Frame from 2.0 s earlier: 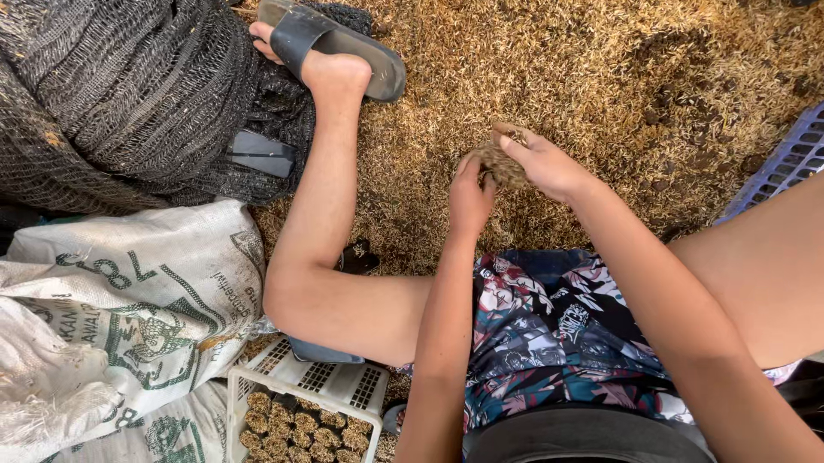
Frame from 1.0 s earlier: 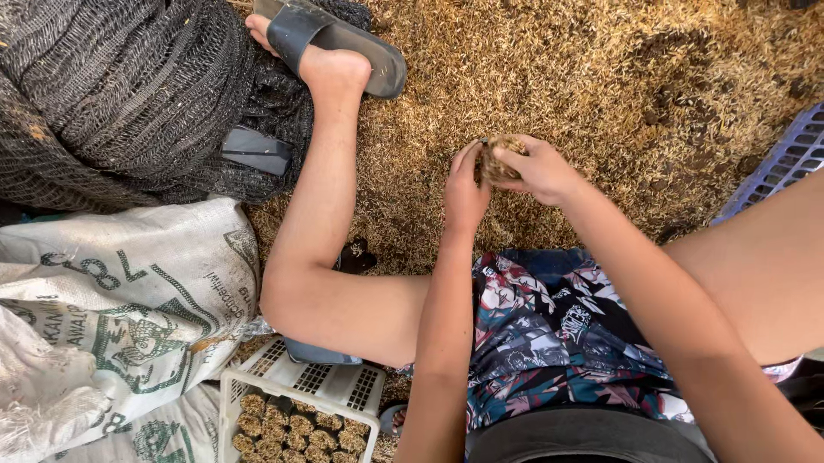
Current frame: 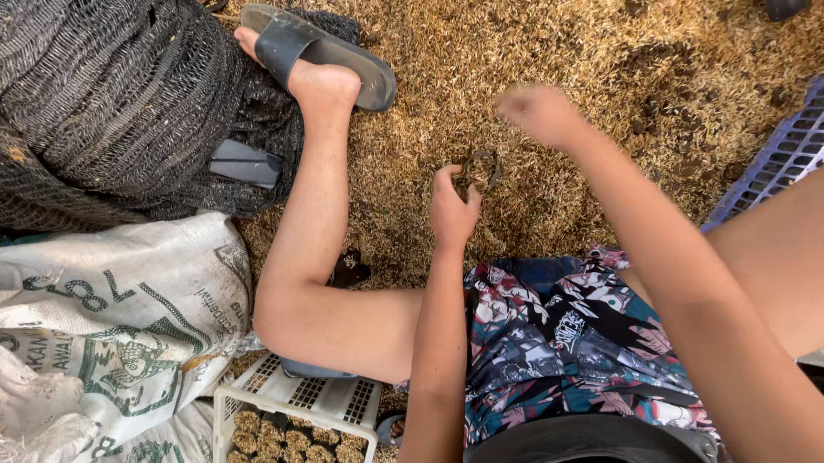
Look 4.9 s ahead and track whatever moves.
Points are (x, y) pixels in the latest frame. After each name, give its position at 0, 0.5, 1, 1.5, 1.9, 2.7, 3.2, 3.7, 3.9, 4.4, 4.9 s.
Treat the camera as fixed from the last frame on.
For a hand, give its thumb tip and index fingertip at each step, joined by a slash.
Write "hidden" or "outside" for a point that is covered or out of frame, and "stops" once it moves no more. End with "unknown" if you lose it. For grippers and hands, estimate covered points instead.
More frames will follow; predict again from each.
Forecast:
left hand: (471, 191)/(454, 172) (489, 177)/(485, 160) (478, 168)/(466, 163) (472, 176)/(466, 184) (468, 169)/(466, 192) (470, 168)/(463, 154) (483, 166)/(480, 153) (484, 159)/(486, 149) (481, 155)/(484, 144) (458, 180)/(461, 174) (465, 182)/(466, 195)
right hand: (504, 113)/(502, 102) (544, 217)/(547, 180) (498, 176)/(503, 165) (494, 192)/(482, 176) (500, 178)/(487, 165) (492, 164)/(501, 148) (493, 186)/(505, 158) (487, 215)/(486, 170) (483, 217)/(484, 167) (492, 158)/(491, 149) (509, 206)/(481, 193)

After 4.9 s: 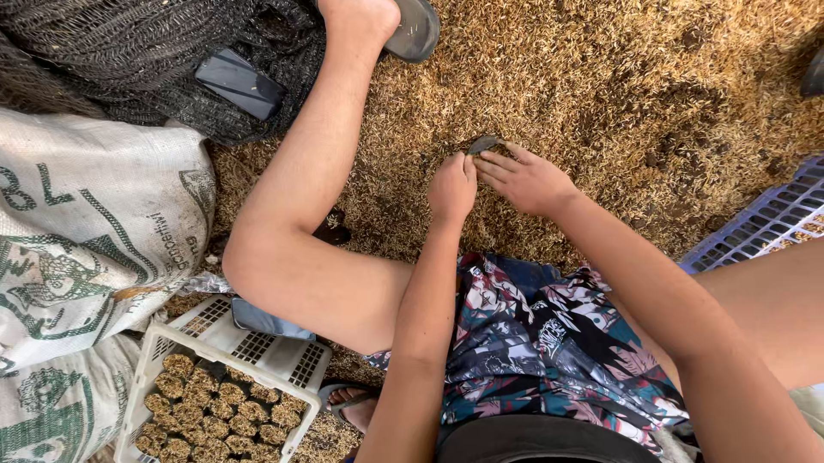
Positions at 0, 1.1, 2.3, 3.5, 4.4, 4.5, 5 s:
left hand: (469, 158)/(465, 171) (481, 142)/(471, 154) (472, 140)/(464, 131) (481, 141)/(472, 144) (486, 135)/(487, 131) (483, 130)/(486, 126) (479, 142)/(465, 126)
right hand: (509, 192)/(483, 172) (494, 177)/(483, 151) (500, 182)/(494, 160) (491, 173)/(485, 148) (501, 161)/(485, 144) (541, 142)/(525, 131) (531, 190)/(539, 175)

